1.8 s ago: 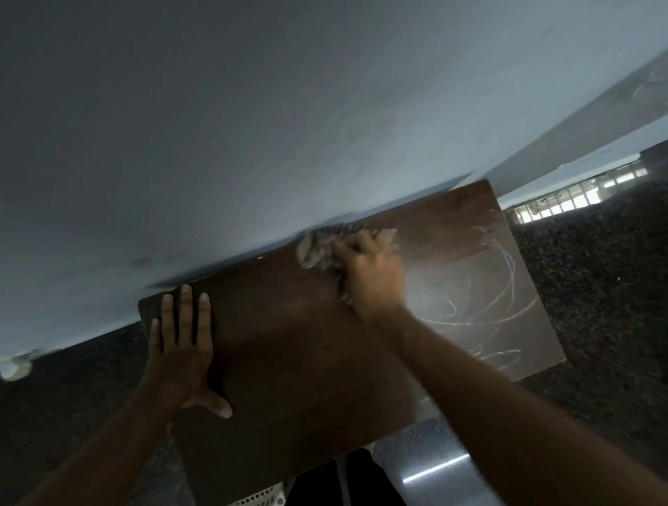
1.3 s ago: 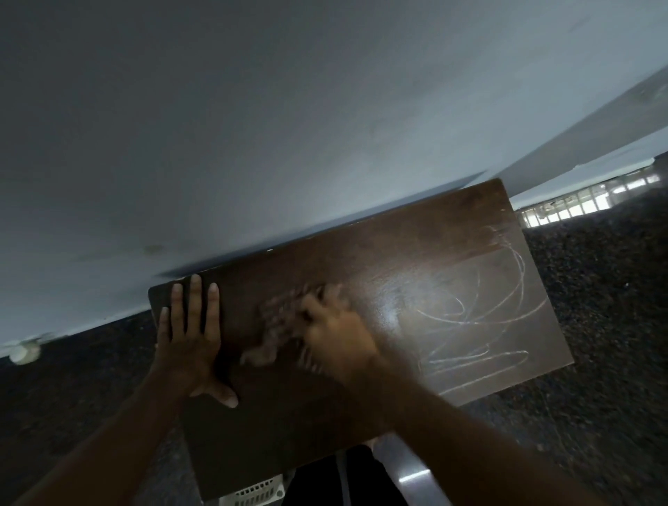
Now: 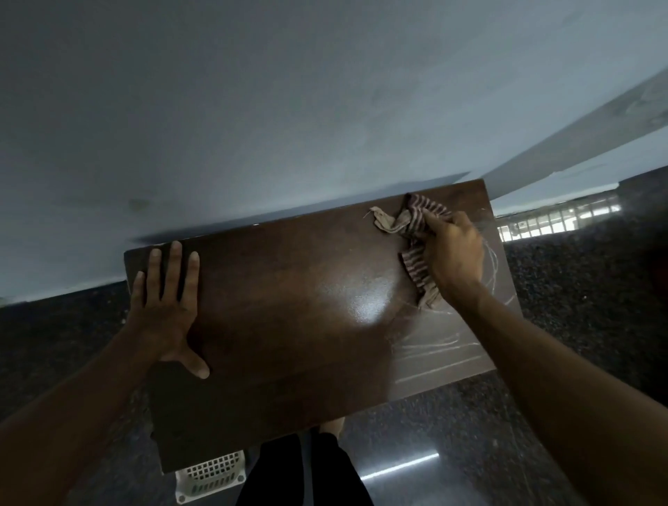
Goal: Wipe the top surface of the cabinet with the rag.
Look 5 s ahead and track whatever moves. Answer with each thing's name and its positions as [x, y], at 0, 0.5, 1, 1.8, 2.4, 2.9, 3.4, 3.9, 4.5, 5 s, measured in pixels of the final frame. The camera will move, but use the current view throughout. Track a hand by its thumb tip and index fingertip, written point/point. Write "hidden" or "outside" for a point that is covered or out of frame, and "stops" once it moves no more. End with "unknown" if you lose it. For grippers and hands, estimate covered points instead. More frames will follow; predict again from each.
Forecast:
striped maroon and beige rag: [417, 238] [335, 342] [372, 321] [359, 393] [444, 248] [387, 369] [430, 288] [402, 295] [493, 339] [442, 349]
left hand: [218, 383]/[182, 254] [217, 382]/[176, 253] [215, 389]/[179, 260] [300, 386]/[293, 271] [299, 386]/[291, 270] [299, 385]/[290, 270] [301, 386]/[289, 271] [301, 387]/[291, 268] [303, 390]/[290, 270] [306, 393]/[290, 270]
right hand: [436, 231]/[429, 205] [339, 376]/[336, 338] [383, 330]/[377, 303] [361, 462]/[353, 411] [460, 243]/[452, 226] [392, 415]/[388, 376] [440, 290]/[434, 268] [410, 307]/[407, 287] [505, 360]/[506, 333] [443, 374]/[439, 354]

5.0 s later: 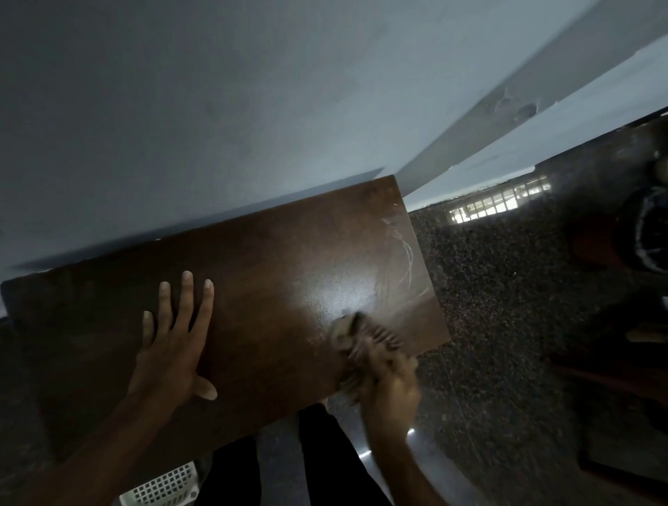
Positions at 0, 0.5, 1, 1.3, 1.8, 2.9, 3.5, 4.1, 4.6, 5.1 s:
striped maroon and beige rag: [363, 344] [400, 297] [379, 330] [403, 293] [374, 309] [419, 317] [378, 192] [407, 313] [195, 441] [228, 273]
left hand: [222, 407]/[198, 284] [222, 410]/[197, 287] [225, 405]/[197, 283] [224, 407]/[197, 284] [223, 411]/[197, 286] [224, 410]/[200, 283] [223, 412]/[194, 288] [223, 407]/[199, 281] [173, 356]/[175, 285] outside
right hand: [365, 368]/[360, 349] [415, 312]/[408, 286] [392, 372]/[375, 339] [416, 318]/[410, 287] [394, 348]/[381, 317] [439, 350]/[430, 321] [408, 193]/[400, 181] [416, 347]/[412, 318] outside/[178, 501] [243, 296]/[230, 267]

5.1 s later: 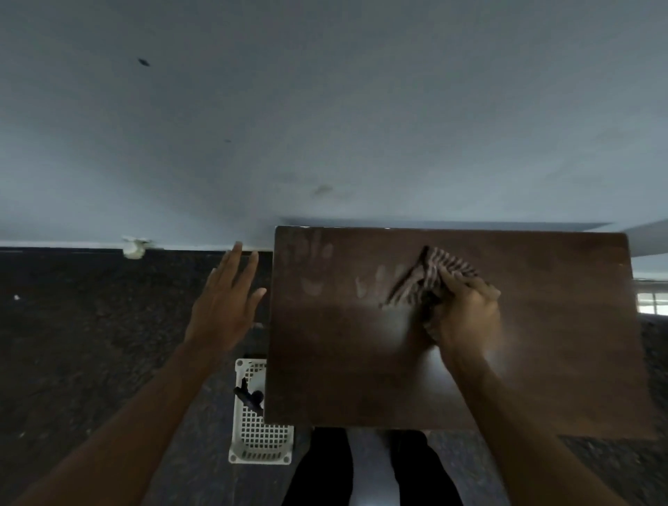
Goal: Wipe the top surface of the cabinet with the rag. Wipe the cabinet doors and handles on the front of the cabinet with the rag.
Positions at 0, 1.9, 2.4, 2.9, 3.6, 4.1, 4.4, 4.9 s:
striped maroon and beige rag: [436, 275] [316, 285] [519, 320] [591, 253] [500, 369] [450, 380] [379, 392] [422, 421]
left hand: [261, 288]/[251, 253] [277, 264]/[296, 233] [324, 332]/[319, 237] [320, 335]/[322, 236] [313, 332]/[312, 255] [349, 348]/[349, 305] [347, 379]/[345, 351] [352, 395]/[347, 365]
right hand: [444, 301]/[440, 271] [281, 313]/[279, 280] [525, 327]/[514, 311] [618, 256]/[611, 232] [497, 389]/[489, 366] [455, 390]/[458, 363] [379, 397]/[378, 376] [436, 431]/[441, 417]

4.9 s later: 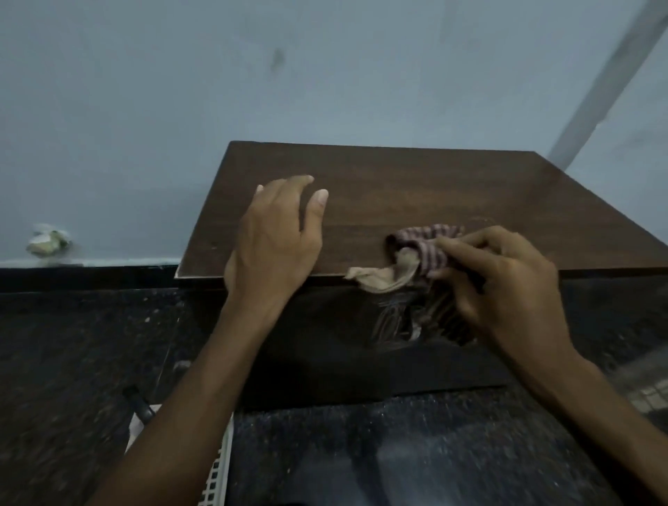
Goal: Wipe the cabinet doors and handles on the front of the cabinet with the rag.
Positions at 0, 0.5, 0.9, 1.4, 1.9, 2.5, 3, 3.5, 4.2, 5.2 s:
striped maroon and beige rag: [420, 266] [412, 273] [372, 303] [348, 346] [359, 335] [359, 346] [360, 327] [358, 310] [383, 320] [421, 315]
left hand: [315, 189]/[307, 177] [328, 219]/[319, 209] [321, 199]/[307, 224] [374, 280]/[353, 219] [364, 283]/[364, 235] [362, 282]/[363, 235] [360, 282]/[361, 236] [363, 281]/[363, 236] [358, 285]/[364, 235] [362, 287]/[365, 237]
right hand: [441, 264]/[440, 241] [416, 267]/[421, 238] [376, 328]/[404, 299] [379, 353]/[369, 359] [377, 335]/[398, 317] [377, 354]/[371, 353] [366, 328]/[378, 314] [357, 318]/[369, 303] [391, 319]/[389, 313] [439, 333]/[445, 294]

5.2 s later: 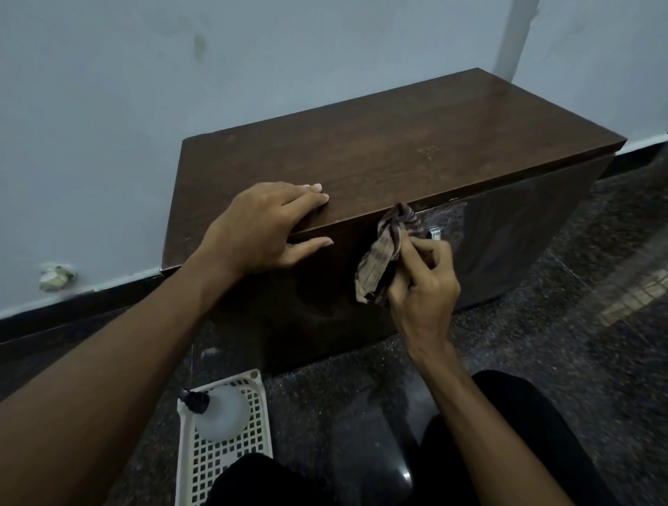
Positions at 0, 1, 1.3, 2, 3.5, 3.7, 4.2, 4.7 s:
striped maroon and beige rag: [386, 250] [392, 279] [390, 293] [388, 274] [367, 331] [348, 319] [279, 315] [383, 327]
right hand: [406, 261]/[401, 226] [407, 269]/[398, 253] [401, 277]/[392, 262] [410, 263]/[411, 244] [380, 328]/[382, 326] [356, 322]/[350, 324] [285, 313]/[280, 298] [396, 327]/[396, 323]

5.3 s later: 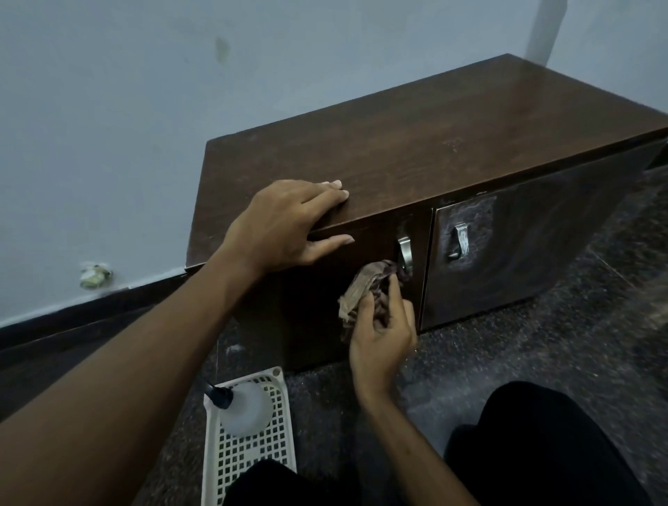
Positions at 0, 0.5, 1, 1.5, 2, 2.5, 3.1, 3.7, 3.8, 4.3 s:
striped maroon and beige rag: [366, 292] [368, 278] [372, 283] [393, 273] [401, 289] [399, 258] [398, 307] [426, 238] [417, 271] [425, 227]
right hand: [368, 296]/[393, 273] [364, 285]/[396, 261] [365, 298]/[396, 263] [398, 275]/[430, 236] [410, 289]/[419, 275] [408, 260]/[422, 243] [409, 310]/[421, 300] [437, 246]/[451, 221] [427, 276]/[431, 262] [436, 230]/[454, 206]

